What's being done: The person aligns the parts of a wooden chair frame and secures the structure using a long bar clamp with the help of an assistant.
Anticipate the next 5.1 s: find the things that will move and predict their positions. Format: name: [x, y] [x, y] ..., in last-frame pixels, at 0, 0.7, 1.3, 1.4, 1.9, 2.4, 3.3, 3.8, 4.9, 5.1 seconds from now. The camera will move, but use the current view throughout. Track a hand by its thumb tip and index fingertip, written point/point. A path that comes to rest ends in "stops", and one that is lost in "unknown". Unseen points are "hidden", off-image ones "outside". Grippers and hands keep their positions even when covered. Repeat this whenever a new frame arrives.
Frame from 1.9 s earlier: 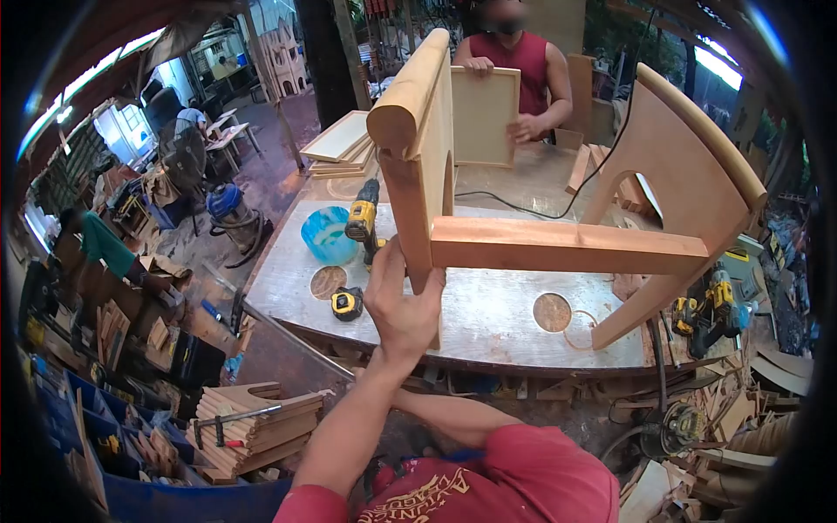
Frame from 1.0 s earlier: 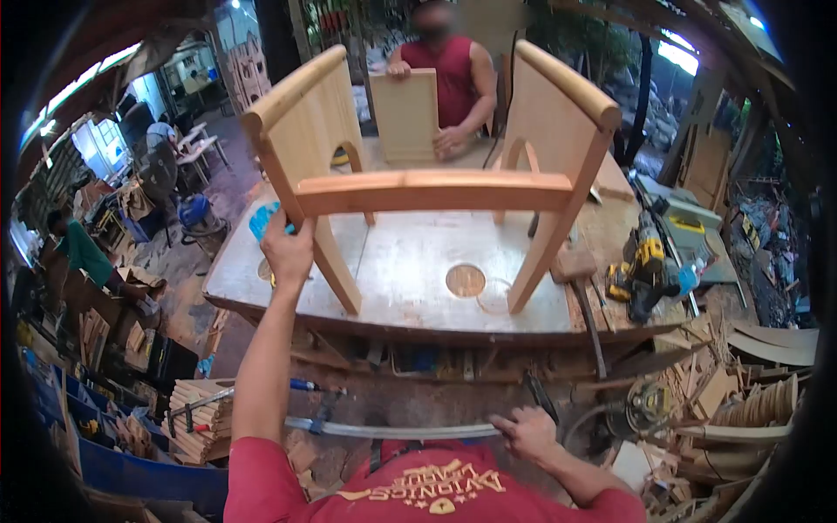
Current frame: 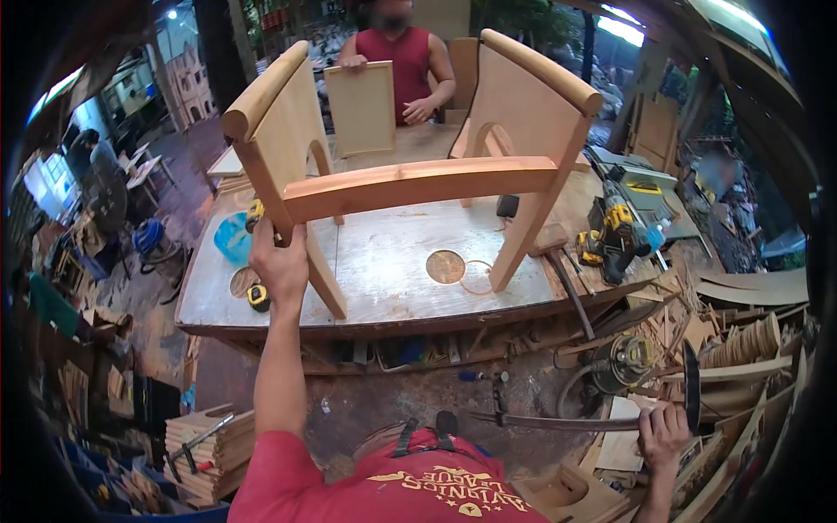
long metal bar clamp: [582, 424] [640, 388] [624, 364] [622, 371] [642, 400] [656, 412] [611, 205] [438, 291] [413, 281] [435, 299]
right hand: [648, 423]/[653, 410] [693, 344]/[688, 332] [701, 324]/[693, 287] [696, 336]/[687, 294] [747, 328]/[750, 287] [755, 360]/[773, 353] [596, 347]/[566, 315] [502, 302]/[509, 274] [510, 261]/[514, 231] [524, 275]/[524, 244]

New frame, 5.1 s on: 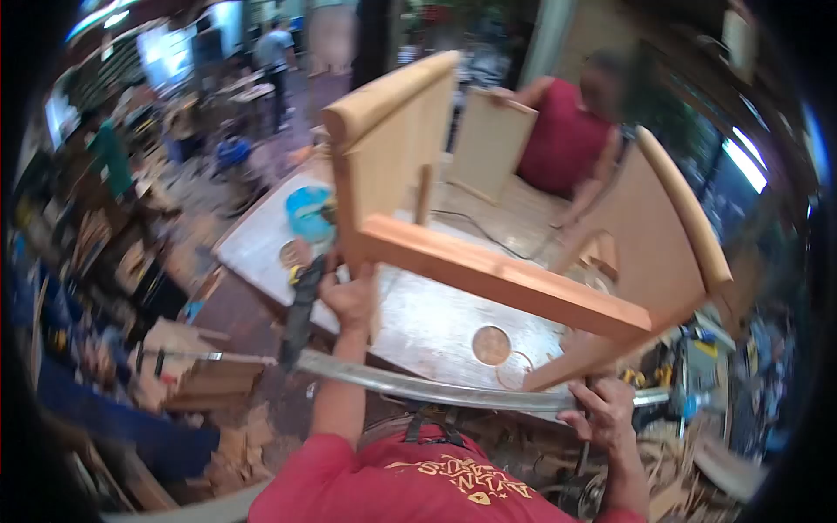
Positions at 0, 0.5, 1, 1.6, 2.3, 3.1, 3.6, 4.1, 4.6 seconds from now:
long metal bar clamp: [464, 396] [523, 405] [507, 424] [612, 406] [706, 378] [699, 371] [694, 346] [681, 373] [704, 395]
wooden chair side panel: [392, 157] [393, 146] [406, 143] [428, 138] [415, 145] [406, 139] [396, 139] [390, 155] [386, 154]
left hand: [367, 255]/[345, 242] [354, 249]/[347, 240] [353, 251]/[336, 234] [358, 250]/[337, 232] [357, 251]/[335, 235] [355, 252]/[333, 237] [349, 255]/[327, 240] [356, 260]/[334, 244] [366, 255]/[338, 240]
right hand: [559, 418]/[577, 390] [561, 426]/[579, 399] [531, 442]/[552, 422] [614, 455]/[629, 411] [686, 405]/[674, 380] [623, 399]/[611, 399] [617, 391]/[612, 385] [616, 391]/[610, 381] [626, 405]/[624, 395]

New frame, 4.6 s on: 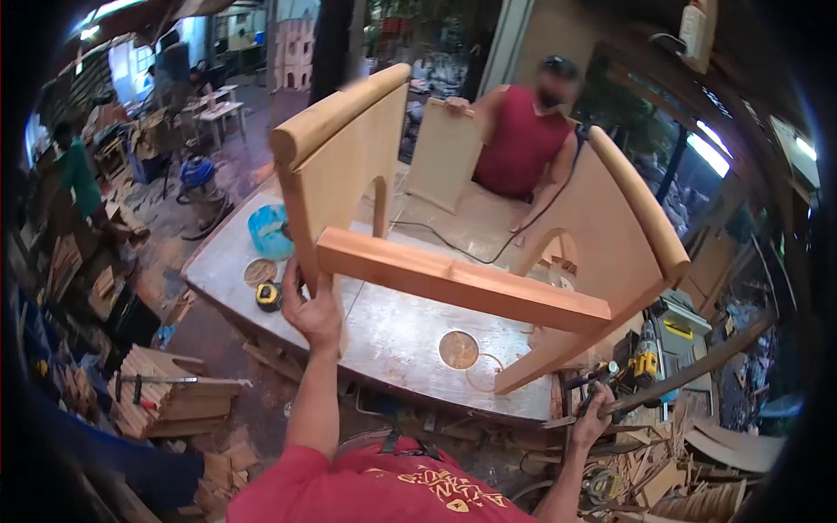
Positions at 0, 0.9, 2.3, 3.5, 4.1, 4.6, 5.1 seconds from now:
long metal bar clamp: [680, 377] [458, 368] [674, 404] [561, 222] [429, 356] [462, 389] [434, 379]
wooden chair side panel: [340, 170] [349, 166] [354, 158] [347, 167] [337, 172] [342, 166] [335, 175]
right hand: [600, 394]/[598, 385] [584, 376]/[590, 371] [605, 379]/[609, 370] [622, 366]/[622, 371] [604, 366]/[607, 376] [604, 366]/[614, 376] [605, 362]/[608, 371]

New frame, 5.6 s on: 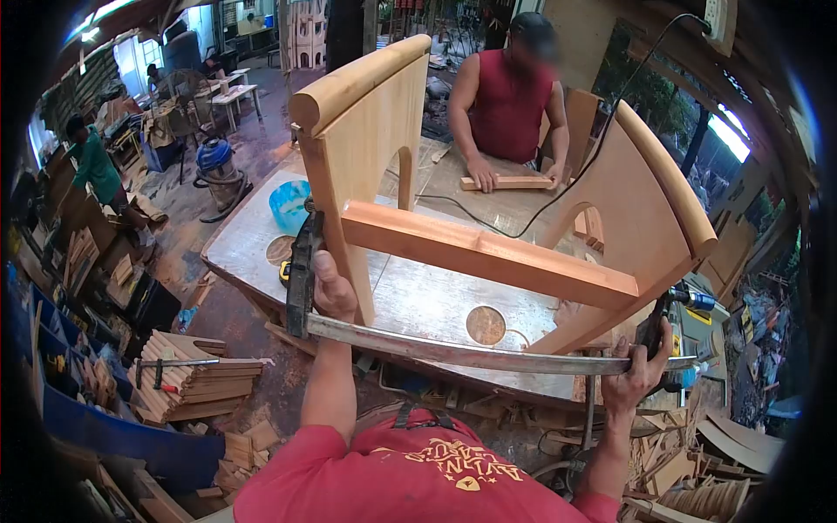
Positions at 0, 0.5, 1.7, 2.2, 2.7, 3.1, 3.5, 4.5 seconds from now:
long metal bar clamp: [471, 357] [471, 354] [457, 356] [469, 354] [462, 344] [464, 337] [463, 347] [471, 361]
left hand: [315, 253]/[329, 231] [312, 255]/[308, 232] [302, 245]/[311, 216] [342, 246]/[330, 218] [357, 257]/[333, 226] [274, 237]/[310, 211] [335, 227]/[330, 214] [320, 230]/[337, 229]
right hand: [631, 340]/[633, 352] [620, 335]/[628, 344] [621, 362]/[625, 340] [599, 358]/[612, 344] [593, 352]/[615, 336] [596, 350]/[616, 339] [597, 352]/[615, 342] [596, 368]/[612, 345]

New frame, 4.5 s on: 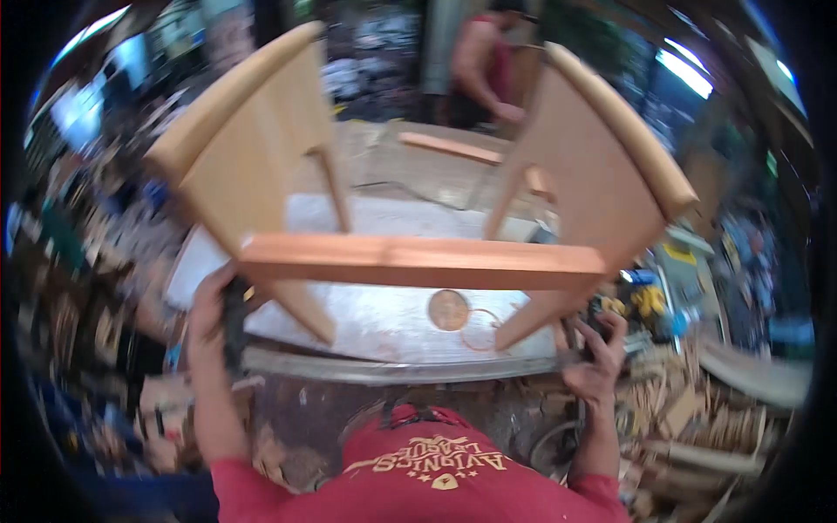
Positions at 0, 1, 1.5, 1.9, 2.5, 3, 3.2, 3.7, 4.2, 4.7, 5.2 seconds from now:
long metal bar clamp: [412, 374] [464, 381] [495, 382] [497, 379] [510, 380] [437, 378] [438, 376] [433, 373] [430, 344] [436, 336] [461, 354]
left hand: [231, 265]/[251, 256] [339, 399]/[351, 354] [382, 377]/[394, 353] [382, 379]/[395, 354] [384, 378]/[394, 354] [389, 375]/[407, 358] [390, 373]/[406, 356] [392, 369]/[408, 353] [395, 340]/[405, 327] [394, 332]/[402, 325] [391, 346]/[401, 337]
right hand: [567, 349]/[581, 323] [584, 371]/[599, 328] [590, 377]/[625, 334] [612, 336]/[611, 317] [643, 299]/[639, 293] [641, 296]/[630, 287] [640, 298]/[633, 280] [641, 302]/[627, 284] [599, 310]/[586, 296] [591, 347]/[585, 353] [560, 361]/[594, 324]

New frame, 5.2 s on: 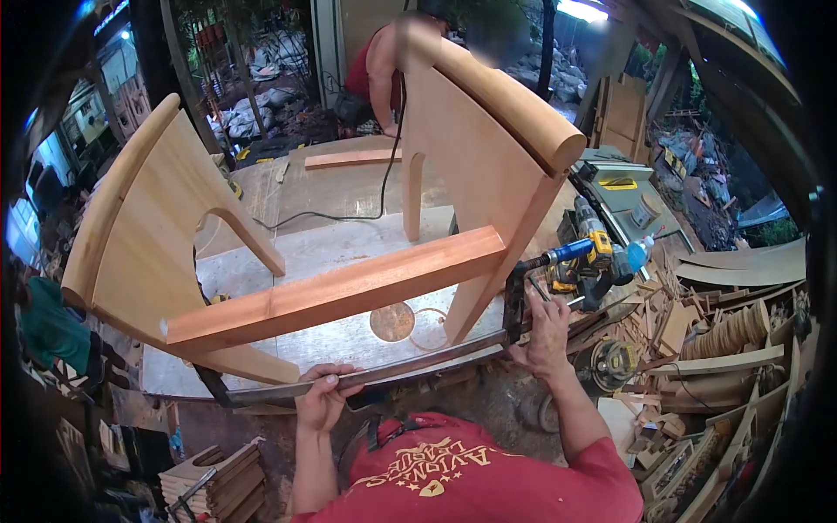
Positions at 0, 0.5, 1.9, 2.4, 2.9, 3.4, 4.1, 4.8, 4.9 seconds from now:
long metal bar clamp: [399, 369] [384, 389] [293, 399] [285, 389] [301, 425] [340, 407] [412, 375] [345, 449] [334, 457]
wooden chair side panel with cross rail: [477, 157] [477, 157] [485, 141] [460, 136] [456, 126] [504, 129] [529, 139] [540, 175] [541, 189]
left hand: [331, 380]/[337, 369] [323, 423]/[314, 356] [163, 382]/[164, 353] [281, 367]/[250, 343] [290, 408]/[253, 392] [286, 409]/[234, 384] [387, 374]/[358, 372] [328, 454]/[301, 459] [317, 462]/[292, 466]
right hand: [509, 342]/[529, 296] [569, 314]/[567, 282] [480, 266]/[498, 232] [489, 254]/[514, 224] [487, 254]/[497, 231] [502, 241]/[513, 220] [522, 236]/[527, 213] [509, 265]/[522, 234] [511, 279]/[524, 250]

